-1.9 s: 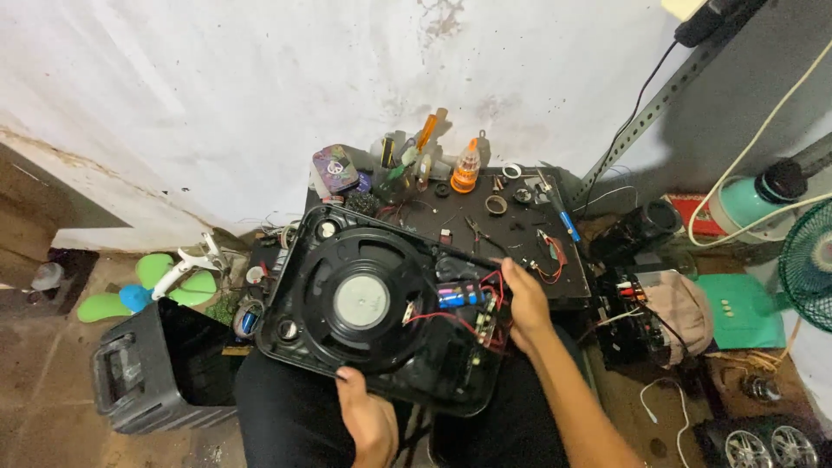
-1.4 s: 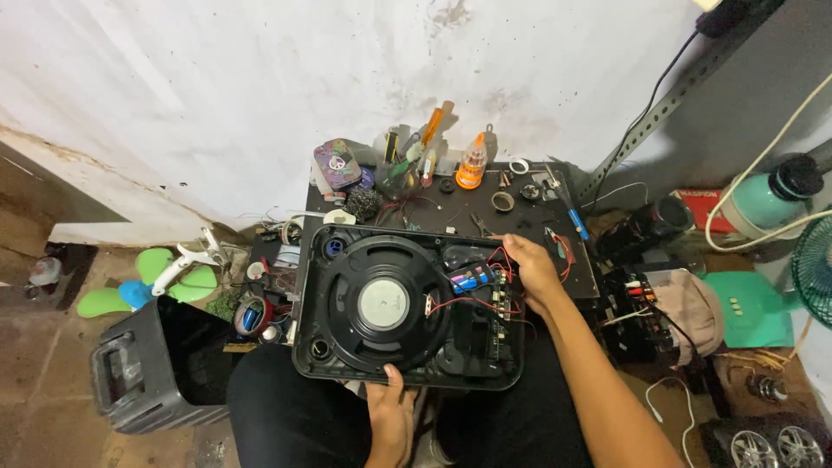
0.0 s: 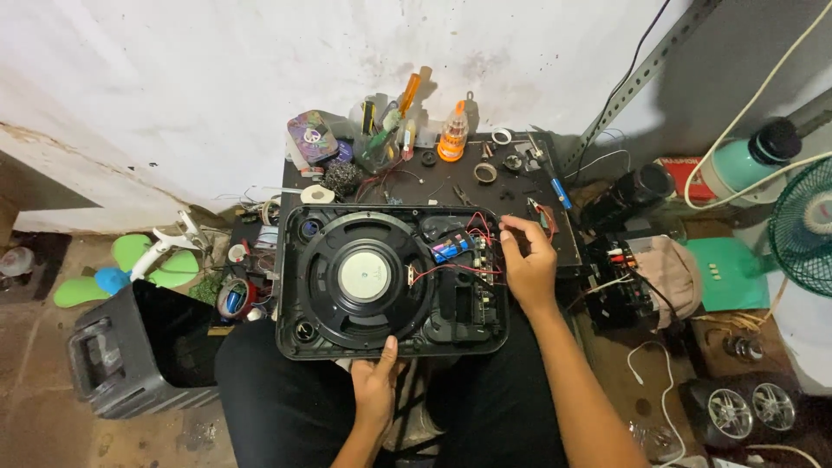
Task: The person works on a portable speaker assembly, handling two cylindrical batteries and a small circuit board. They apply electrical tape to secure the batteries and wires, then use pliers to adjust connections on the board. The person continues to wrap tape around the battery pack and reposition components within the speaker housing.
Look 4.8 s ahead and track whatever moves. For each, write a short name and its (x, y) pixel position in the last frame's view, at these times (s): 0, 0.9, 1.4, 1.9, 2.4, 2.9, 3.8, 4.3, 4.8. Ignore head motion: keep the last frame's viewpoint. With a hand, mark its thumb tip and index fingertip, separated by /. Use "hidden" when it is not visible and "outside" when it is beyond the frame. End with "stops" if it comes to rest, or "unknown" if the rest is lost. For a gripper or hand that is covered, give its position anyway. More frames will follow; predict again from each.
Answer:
pink and blue battery pack: (451, 247) (447, 245) (444, 251) (442, 252) (440, 246) (442, 247) (463, 225) (463, 262) (464, 269)
left hand: (393, 340)/(392, 355) (398, 339)/(375, 366) (397, 338)/(403, 342) (392, 339)/(400, 340) (325, 285)/(342, 304) (386, 217)/(399, 209) (417, 233)/(427, 223) (459, 270)/(443, 245) (461, 281)/(452, 256)
right hand: (508, 234)/(502, 220) (464, 237)/(456, 226) (459, 254)/(464, 239) (458, 251)/(463, 240) (440, 255)/(466, 242) (435, 253)/(462, 232) (467, 249)/(472, 208) (471, 292)/(461, 240) (483, 276)/(481, 244)

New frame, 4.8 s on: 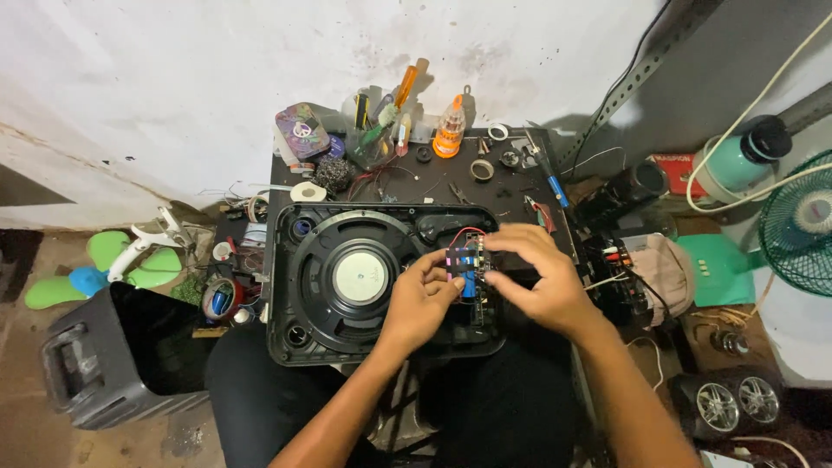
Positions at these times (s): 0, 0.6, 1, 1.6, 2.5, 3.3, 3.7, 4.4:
pink and blue battery pack: (463, 270) (462, 274) (463, 275) (464, 275) (463, 285) stops
right hand: (484, 279)/(482, 246) (480, 268)/(475, 263) (474, 267)/(475, 265) (481, 265)/(476, 267) (478, 274)/(476, 281) (475, 281)/(474, 277) (477, 272)/(477, 275) (493, 186)/(494, 174)

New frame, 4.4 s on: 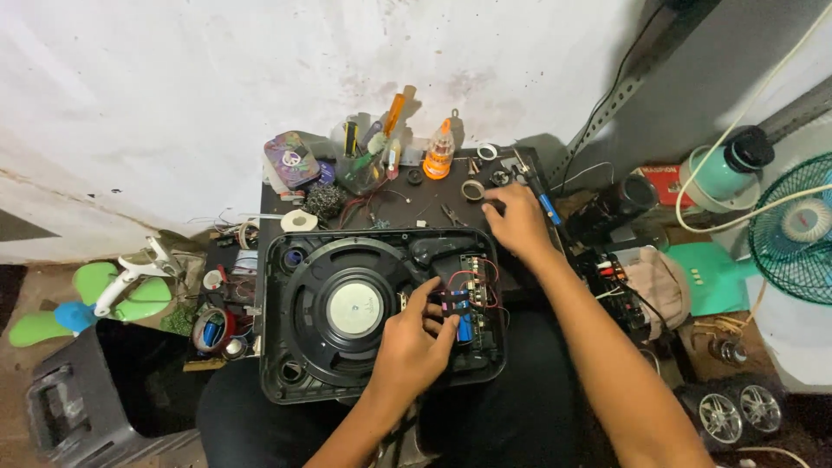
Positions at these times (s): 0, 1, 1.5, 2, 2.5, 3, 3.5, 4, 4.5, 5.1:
brown tape roll: (472, 190) (472, 190) (471, 194) (479, 176) (506, 168) (479, 191) (514, 226) (489, 357) (486, 366) (488, 372)
left hand: (456, 320)/(437, 280) (456, 318)/(438, 279) (455, 319)/(437, 280) (455, 319)/(438, 279) (455, 319)/(438, 280) (456, 319)/(438, 279) (453, 323)/(431, 277) (473, 380)/(467, 344) (471, 382)/(465, 348) (473, 384)/(472, 374)
right hand: (485, 206)/(486, 195) (510, 188)/(505, 181) (479, 193)/(478, 190) (481, 186)/(478, 181) (502, 167)/(504, 186) (484, 201)/(479, 202) (521, 250)/(517, 237) (492, 376)/(480, 356) (489, 383)/(485, 356) (488, 381)/(488, 377)

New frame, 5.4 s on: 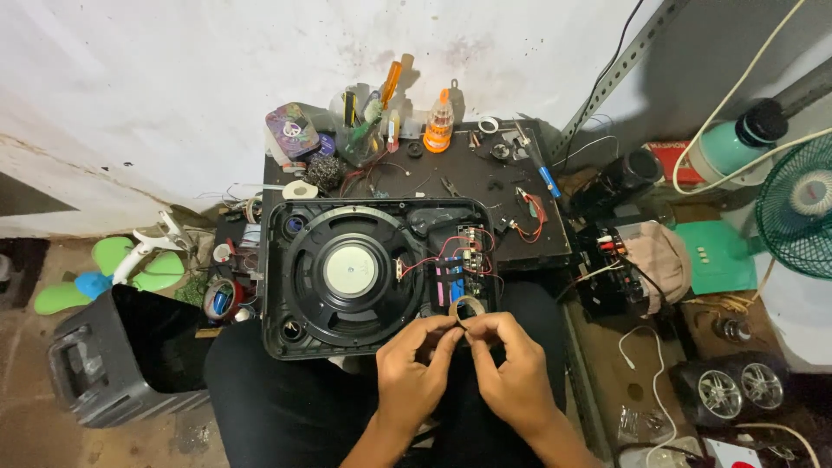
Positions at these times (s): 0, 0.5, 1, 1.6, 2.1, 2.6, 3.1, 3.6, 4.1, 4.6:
brown tape roll: (467, 312) (463, 307) (463, 307) (456, 307) (460, 309) (464, 309) (464, 313) (489, 288) (481, 166) (476, 170)
left hand: (457, 331)/(456, 322) (449, 327)/(452, 317) (452, 326)/(454, 320) (447, 317)/(442, 296) (451, 320)/(446, 298) (447, 314)/(451, 298) (449, 319)/(455, 308) (432, 306)/(435, 293) (453, 295)/(441, 284) (442, 329)/(431, 299)
right hand: (471, 336)/(468, 330) (465, 332)/(461, 335) (469, 333)/(464, 339) (472, 310)/(482, 283) (472, 304)/(462, 291) (475, 305)/(468, 289) (475, 312)/(468, 295) (504, 285)/(498, 268) (484, 159)/(488, 160) (502, 215)/(499, 208)

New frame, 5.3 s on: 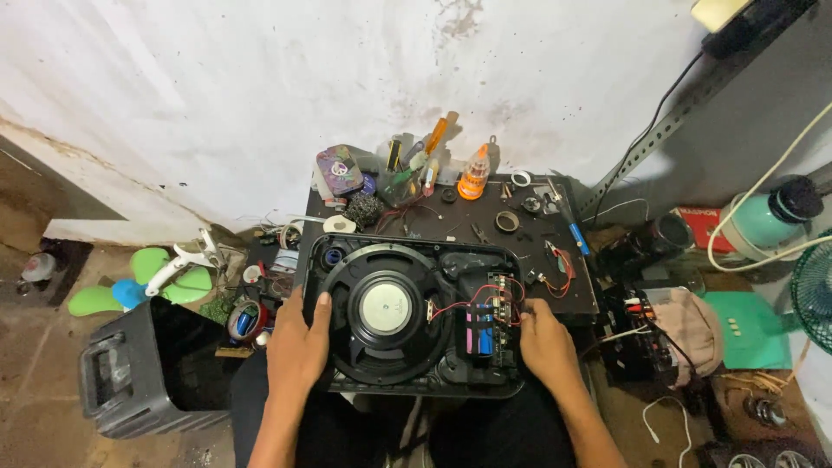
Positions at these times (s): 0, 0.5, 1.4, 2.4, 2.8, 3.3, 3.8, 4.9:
black speaker panel with woofer: (413, 316) (503, 295) (609, 321) (458, 249) (455, 263) (428, 293) (421, 304) (420, 310)
pink and blue battery pack: (480, 331) (588, 310) (693, 326) (535, 248) (524, 264) (486, 294) (479, 301) (482, 311)
black electrical tape roll: hidden hidden (425, 306) hidden hidden (471, 411) (444, 407) (446, 412)
left hand: (324, 297)/(302, 285) (403, 288)/(372, 268) (565, 399)/(498, 307) (388, 324)/(386, 310) (466, 356)/(457, 344) (441, 423)/(470, 417) (417, 419)/(446, 415) (432, 426)/(449, 419)
right hand: (527, 316)/(524, 309) (636, 309)/(627, 291) (761, 312)/(751, 301) (585, 240)/(567, 258) (578, 253)/(559, 272) (543, 281)/(520, 286) (529, 287)/(514, 291) (527, 291)/(534, 318)

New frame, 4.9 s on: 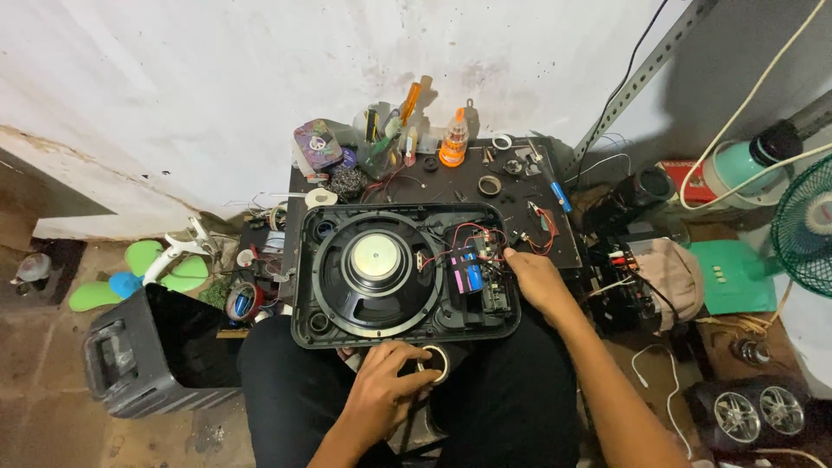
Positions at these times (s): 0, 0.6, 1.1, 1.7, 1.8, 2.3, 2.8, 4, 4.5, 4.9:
black electrical tape roll: (433, 364) (447, 363) (443, 338) (439, 339) (432, 339) (434, 342) (439, 334) (467, 341) (487, 346) (484, 316)
left hand: (423, 380)/(438, 372) (429, 376)/(448, 369) (433, 343)/(437, 320) (425, 336)/(435, 322) (420, 334)/(432, 323) (427, 337)/(439, 328) (417, 334)/(424, 315) (436, 342)/(442, 343) (452, 353)/(461, 365) (455, 310)/(462, 316)
right hand: (509, 249)/(517, 274) (493, 324)/(482, 302) (456, 347)/(448, 330) (443, 350)/(436, 331) (445, 354)/(436, 338) (445, 355)/(436, 338) (453, 352)/(442, 329) (458, 352)/(472, 363) (472, 355)/(497, 368) (501, 331)/(504, 333)

